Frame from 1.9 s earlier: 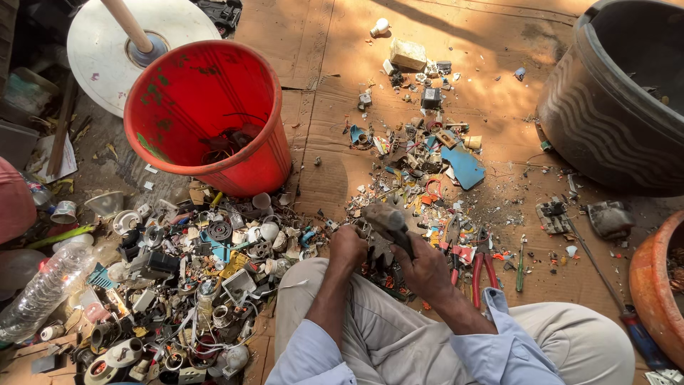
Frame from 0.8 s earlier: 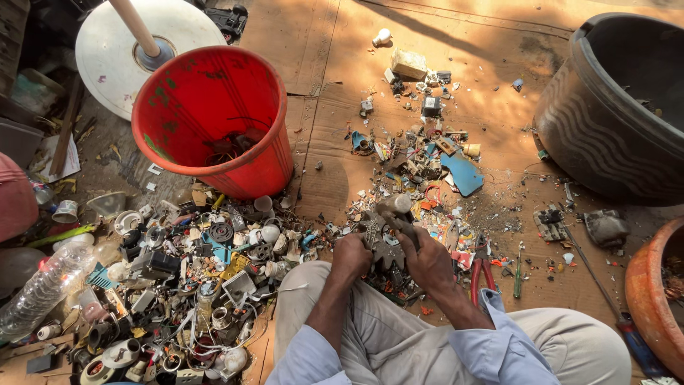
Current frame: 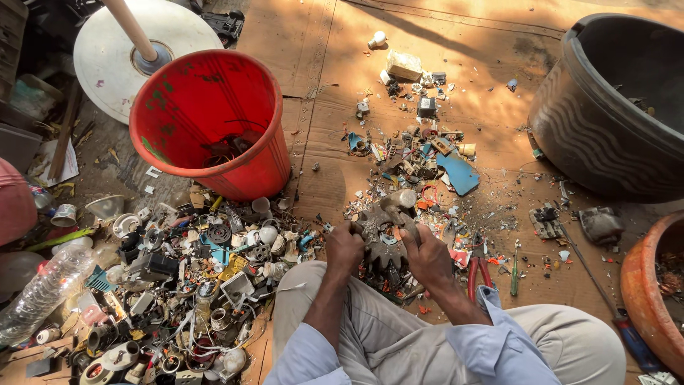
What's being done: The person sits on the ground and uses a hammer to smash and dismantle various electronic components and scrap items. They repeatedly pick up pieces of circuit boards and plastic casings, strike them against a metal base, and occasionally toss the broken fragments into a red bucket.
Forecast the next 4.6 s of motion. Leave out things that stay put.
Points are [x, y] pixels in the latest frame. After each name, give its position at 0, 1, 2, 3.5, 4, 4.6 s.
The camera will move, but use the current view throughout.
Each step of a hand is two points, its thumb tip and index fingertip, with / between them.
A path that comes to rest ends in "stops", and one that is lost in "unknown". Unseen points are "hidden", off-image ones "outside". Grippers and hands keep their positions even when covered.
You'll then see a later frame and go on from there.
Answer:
metal hammer with dark handle: [406, 221] [418, 232] [401, 228] [397, 235] [385, 232] [421, 236]
right hand: [402, 232]/[412, 239] [411, 235]/[413, 236] [400, 242]/[407, 238] [397, 249]/[405, 247] [385, 249]/[394, 241] [414, 233]/[416, 241]

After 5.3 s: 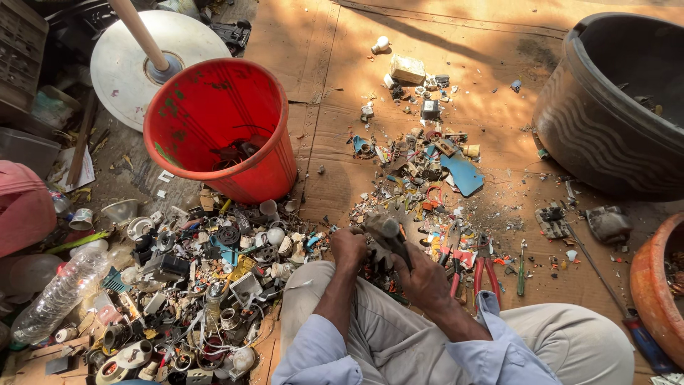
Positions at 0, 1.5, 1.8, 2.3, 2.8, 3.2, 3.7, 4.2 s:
metal hammer with dark handle: [393, 241] [472, 265] [470, 264] [468, 265] [447, 262] [444, 269] [400, 242] [399, 240]
small metal scrap part with wires: [359, 230] [401, 258] [401, 262] [399, 269] [394, 273] [361, 230] stops
left hand: [359, 238]/[364, 232] [401, 274]/[403, 270] [403, 269]/[405, 268] [399, 277]/[399, 273] [394, 276]/[394, 266] [359, 239]/[362, 233] [357, 236]/[363, 236] [346, 233]/[350, 231]
right hand: [393, 256]/[402, 244] [484, 256]/[472, 263] [482, 255]/[471, 266] [480, 256]/[468, 266] [445, 256]/[440, 264] [441, 260]/[439, 266] [403, 260]/[414, 250] [396, 259]/[405, 258]

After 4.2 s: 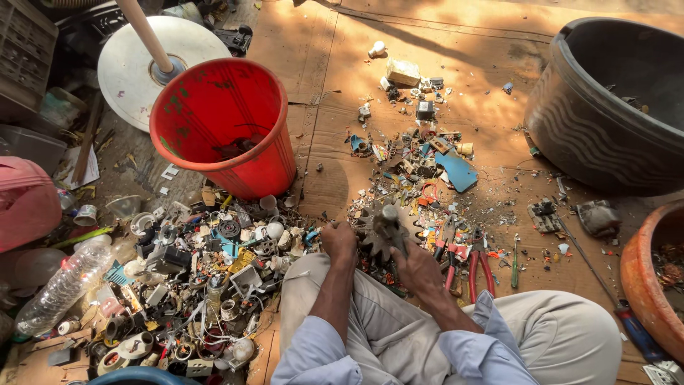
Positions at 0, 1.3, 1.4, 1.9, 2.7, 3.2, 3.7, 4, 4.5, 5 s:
metal hammer with dark handle: [394, 231] [407, 256] [404, 254] [405, 266] [410, 261] stops
small metal scrap part with wires: [355, 226] [371, 216] [376, 220] [399, 240] hidden hidden hidden hidden hidden hidden
small round socket component: hidden hidden hidden hidden hidden hidden [449, 171] [460, 186] hidden hidden
left hand: [343, 224]/[347, 223] [360, 214]/[362, 208] [365, 217]/[367, 213] [388, 234]/[388, 228] [380, 216]/[383, 218] [379, 217]/[380, 219] [379, 214]/[382, 217] [379, 217]/[380, 218] [381, 216]/[383, 218] [382, 216]/[386, 221]
right hand: [392, 247]/[400, 247] [400, 251]/[404, 262] [398, 255]/[409, 258] [418, 240]/[411, 235] [457, 204]/[455, 204] [443, 170]/[443, 158] [438, 179]/[453, 167] [449, 193]/[461, 180] [416, 182]/[423, 175] [411, 181]/[410, 175]

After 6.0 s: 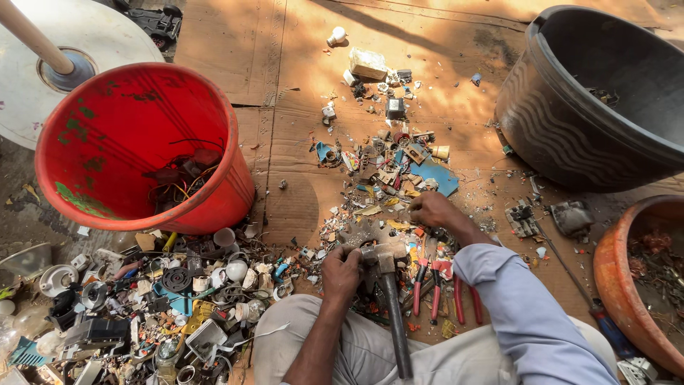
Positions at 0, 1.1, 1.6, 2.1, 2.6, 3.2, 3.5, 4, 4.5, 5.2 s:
metal hammer with dark handle: [391, 294] [391, 294] [395, 297] [379, 277] [392, 278] [389, 269] [387, 269] [386, 274] [376, 271] [381, 273]
small round socket component: hidden [379, 281] [356, 272] [353, 268] [351, 263] stops
left hand: [357, 249]/[360, 253] [374, 278]/[375, 269] [359, 280]/[352, 266] [357, 278]/[349, 262] [348, 278]/[346, 257] stops
right hand: [412, 216]/[413, 214] [379, 299]/[387, 276] [392, 285]/[386, 296] [383, 303]/[391, 282] [386, 298]/[394, 280] [390, 301]/[402, 273] [389, 300]/[402, 274] [385, 300]/[398, 273] [381, 294]/[392, 270] [387, 302]/[397, 272]

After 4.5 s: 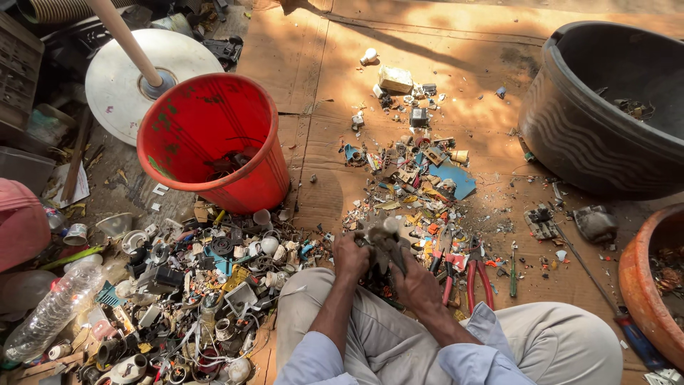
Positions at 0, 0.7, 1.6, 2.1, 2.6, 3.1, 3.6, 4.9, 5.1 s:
metal hammer with dark handle: [390, 248] [393, 246] [402, 241] [410, 249] [407, 251] [403, 253] [404, 271] [406, 250] [394, 240]
small round socket component: [362, 240] [365, 238] [366, 237] [361, 237] [335, 233] [337, 231] [369, 242] [365, 235] [364, 235]
left hand: [369, 251]/[362, 235] [367, 248]/[362, 237] [363, 244]/[361, 235] [367, 245]/[355, 237] [325, 219]/[337, 226] [328, 224]/[341, 227] [364, 232]/[366, 249] [363, 245]/[357, 231] [365, 245]/[361, 230]

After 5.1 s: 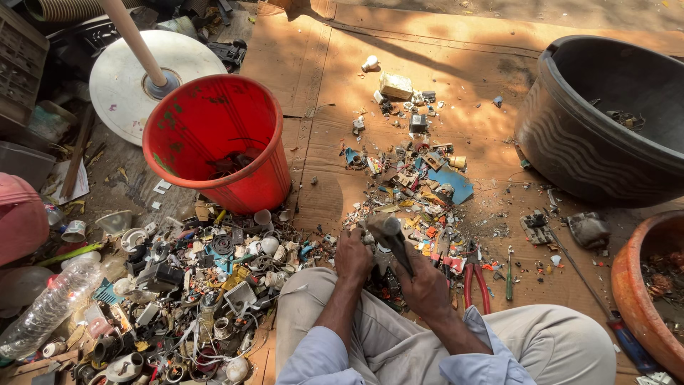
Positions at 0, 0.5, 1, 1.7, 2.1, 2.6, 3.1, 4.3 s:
metal hammer with dark handle: [395, 243] [391, 248] [419, 254] [416, 270] stops
small round socket component: [366, 237] [364, 238] [378, 241] [372, 240] [389, 255] [459, 208] hidden hidden
flat blue plastic piece: [452, 184] [452, 184] [452, 184] [452, 184] [452, 184] [452, 184] [452, 184] [458, 227]
left hand: [366, 247]/[363, 233] [368, 244]/[362, 234] [389, 265]/[382, 255] [375, 247]/[372, 241] [384, 250]/[384, 238] [372, 233]/[365, 223] [371, 231]/[363, 225] [367, 235]/[365, 233]
right hand: [395, 264]/[405, 242] [392, 263]/[401, 245] [412, 253]/[411, 250] [406, 264]/[410, 266] [397, 264]/[404, 240] [463, 217]/[460, 210] [460, 190]/[468, 184] [475, 231]/[476, 233]

